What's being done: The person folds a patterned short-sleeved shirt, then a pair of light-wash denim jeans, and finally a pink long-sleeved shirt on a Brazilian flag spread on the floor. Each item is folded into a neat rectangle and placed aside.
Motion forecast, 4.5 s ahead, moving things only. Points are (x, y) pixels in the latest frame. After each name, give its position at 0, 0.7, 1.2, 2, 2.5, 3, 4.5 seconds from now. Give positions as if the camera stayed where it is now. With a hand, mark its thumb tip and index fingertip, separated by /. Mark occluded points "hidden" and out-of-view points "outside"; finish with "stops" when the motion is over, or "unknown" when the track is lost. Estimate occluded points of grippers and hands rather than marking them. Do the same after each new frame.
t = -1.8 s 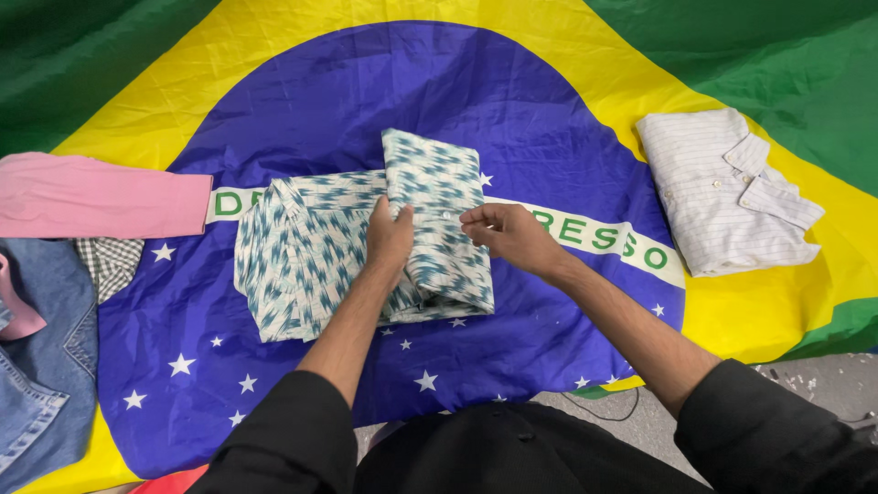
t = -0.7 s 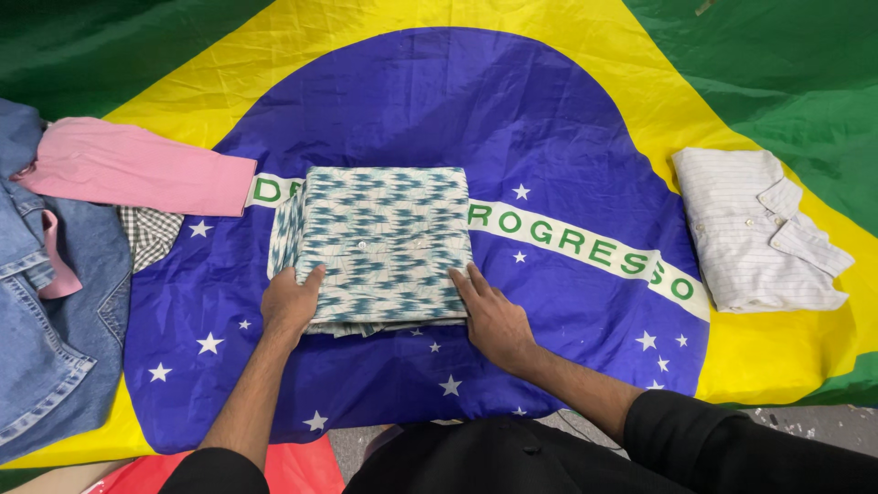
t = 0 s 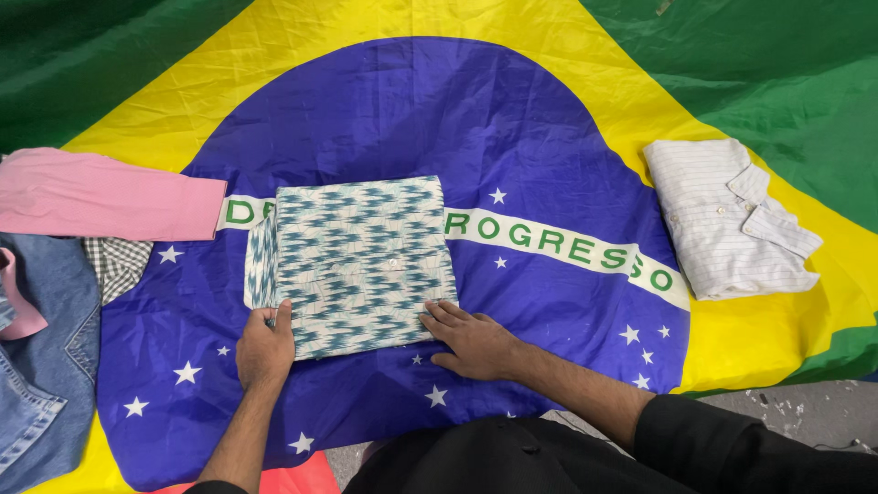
teal and white patterned shirt: (357, 265) (363, 265) (362, 270) (390, 269) (459, 147) (435, 278) (477, 269)
left hand: (288, 302)/(278, 320) (371, 292)/(333, 257) (370, 299)/(336, 262) (329, 283)/(322, 279) (374, 188)/(369, 173) (348, 252)/(371, 251) (420, 282)/(388, 285)
right hand: (436, 359)/(427, 314) (438, 334)/(432, 330) (454, 269)/(464, 251) (455, 254)/(454, 249) (532, 186)/(530, 161) (536, 300)/(505, 289) (584, 258)/(591, 245)

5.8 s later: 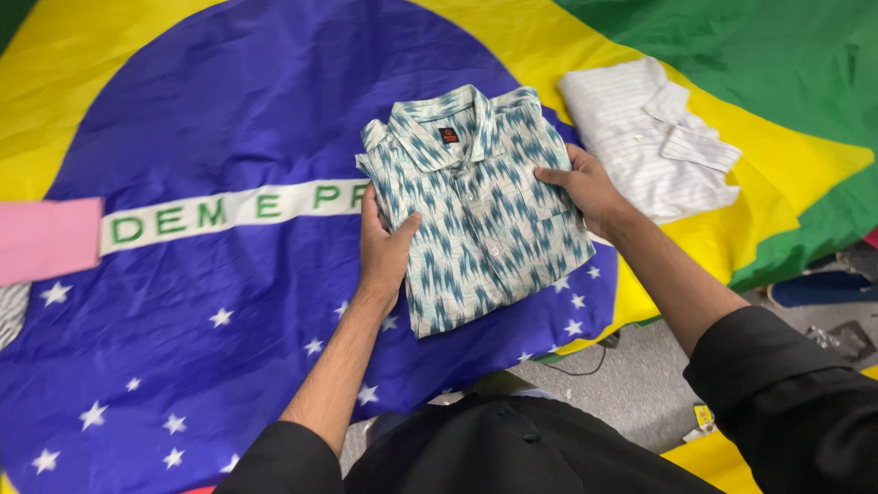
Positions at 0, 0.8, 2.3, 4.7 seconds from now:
teal and white patterned shirt: (476, 209) (622, 139) (576, 185) (576, 185)
left hand: (417, 218)/(379, 184) (534, 202)/(509, 172) (389, 279)/(391, 281) unknown
right hand: (539, 171)/(539, 156) (655, 132)/(676, 93) (433, 261)/(435, 275) (205, 322)/(195, 331)

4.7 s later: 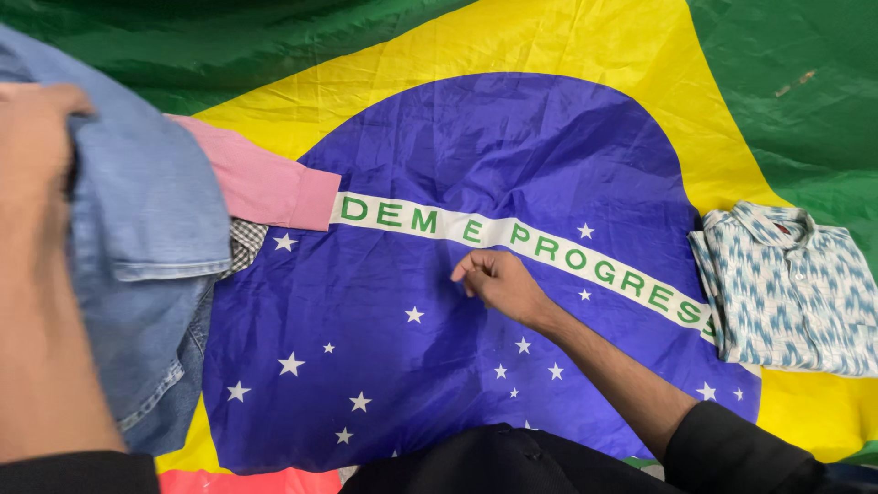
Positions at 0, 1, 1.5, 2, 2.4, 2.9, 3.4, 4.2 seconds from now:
light-wash denim jeans: hidden (415, 239) (435, 219) (485, 201) (470, 243) (477, 244) (465, 240) (432, 237)
right hand: (468, 275)/(455, 279) (470, 269)/(466, 270) (518, 218)/(504, 219) (632, 201)/(619, 215) (577, 267)/(567, 279) (578, 269)/(565, 284) (578, 269)/(560, 284) (555, 249)/(551, 278)

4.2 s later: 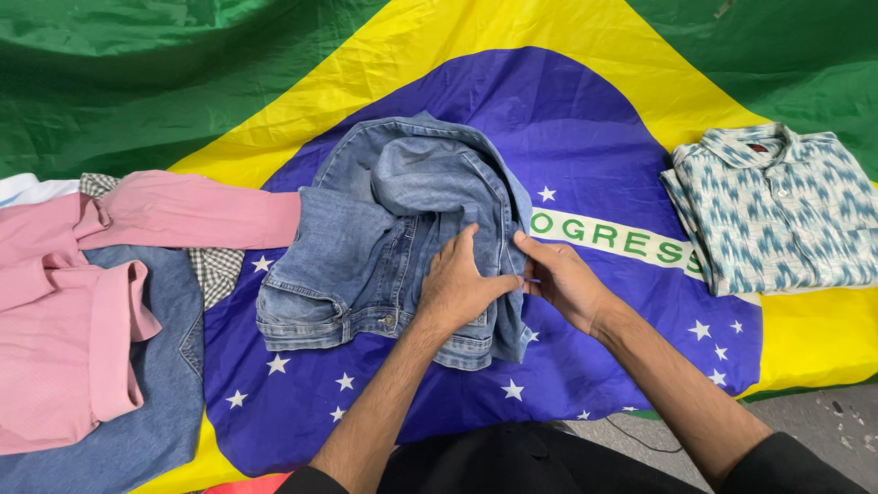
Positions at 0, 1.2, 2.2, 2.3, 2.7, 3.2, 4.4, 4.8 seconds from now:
light-wash denim jeans: (398, 244) (422, 194) (422, 206) (420, 193) (396, 176) (423, 266) (428, 275) (419, 280)
left hand: (516, 286)/(468, 224) (305, 262)/(322, 231) (354, 311)/(347, 283) (317, 282)/(312, 255) (140, 261)/(138, 241) (260, 291)/(226, 271) (329, 266)/(291, 247) (319, 313)/(300, 304)
right hand: (522, 235)/(523, 265) (652, 153)/(649, 175) (611, 225)/(613, 204) (628, 201)/(625, 183) (694, 145)/(682, 119) (578, 289)/(590, 250) (596, 202)/(599, 205) (603, 264)/(610, 257)

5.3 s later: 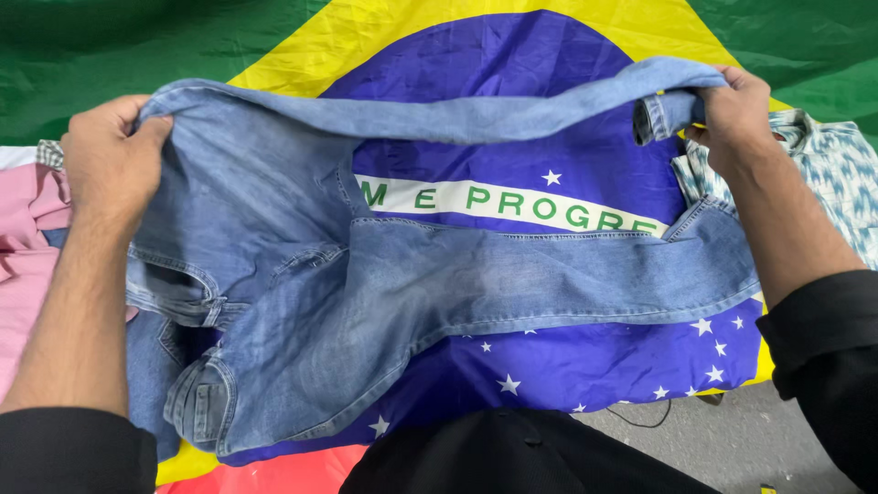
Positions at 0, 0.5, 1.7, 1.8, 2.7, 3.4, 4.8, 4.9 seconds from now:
light-wash denim jeans: (391, 261) (392, 257) (375, 233) (379, 232) (400, 233) (389, 234) (366, 246) (364, 248)
left hand: (165, 126)/(166, 118) (213, 247)/(112, 243) (205, 274)/(125, 236) (212, 290)/(127, 257) (171, 329)/(137, 325) (180, 348)/(187, 371) (189, 99)/(203, 120) (176, 97)/(187, 115)
right hand: (692, 79)/(687, 83) (615, 223)/(648, 189) (691, 221)/(725, 195) (708, 235)/(756, 219) (751, 203)/(724, 195) (668, 257)/(656, 258) (602, 184)/(598, 199) (605, 180)/(599, 195)

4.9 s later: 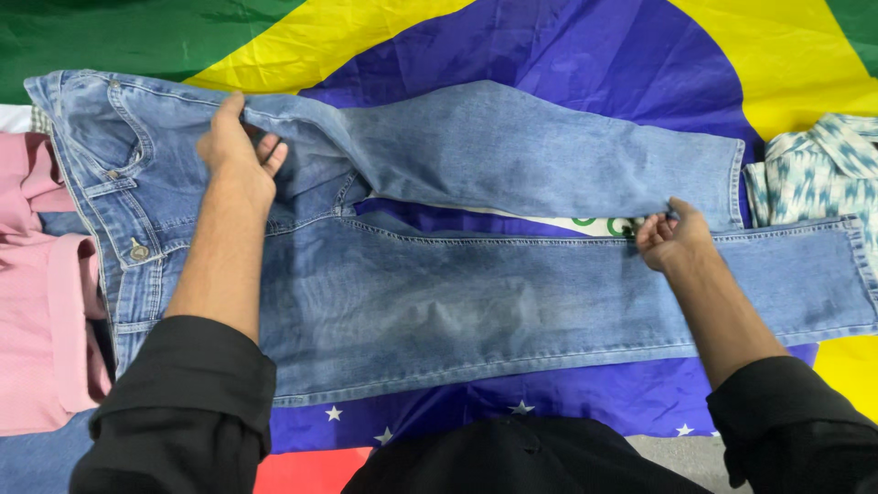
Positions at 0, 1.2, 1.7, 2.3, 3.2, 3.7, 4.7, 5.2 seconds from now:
light-wash denim jeans: (405, 254) (435, 238) (443, 282) (459, 264) (470, 289) (452, 297) (466, 245) (469, 235)
left hand: (229, 94)/(239, 111) (180, 155)/(179, 148) (164, 294)/(176, 276) (138, 303)/(129, 300) (300, 220)/(291, 196) (369, 230)/(338, 227) (213, 248)/(140, 227) (225, 302)/(171, 297)
right hand: (672, 196)/(663, 212) (802, 190)/(785, 184) (835, 244)/(810, 228) (868, 255)/(844, 235) (626, 254)/(624, 234) (573, 259)/(577, 238) (619, 293)/(618, 305) (769, 293)/(754, 302)

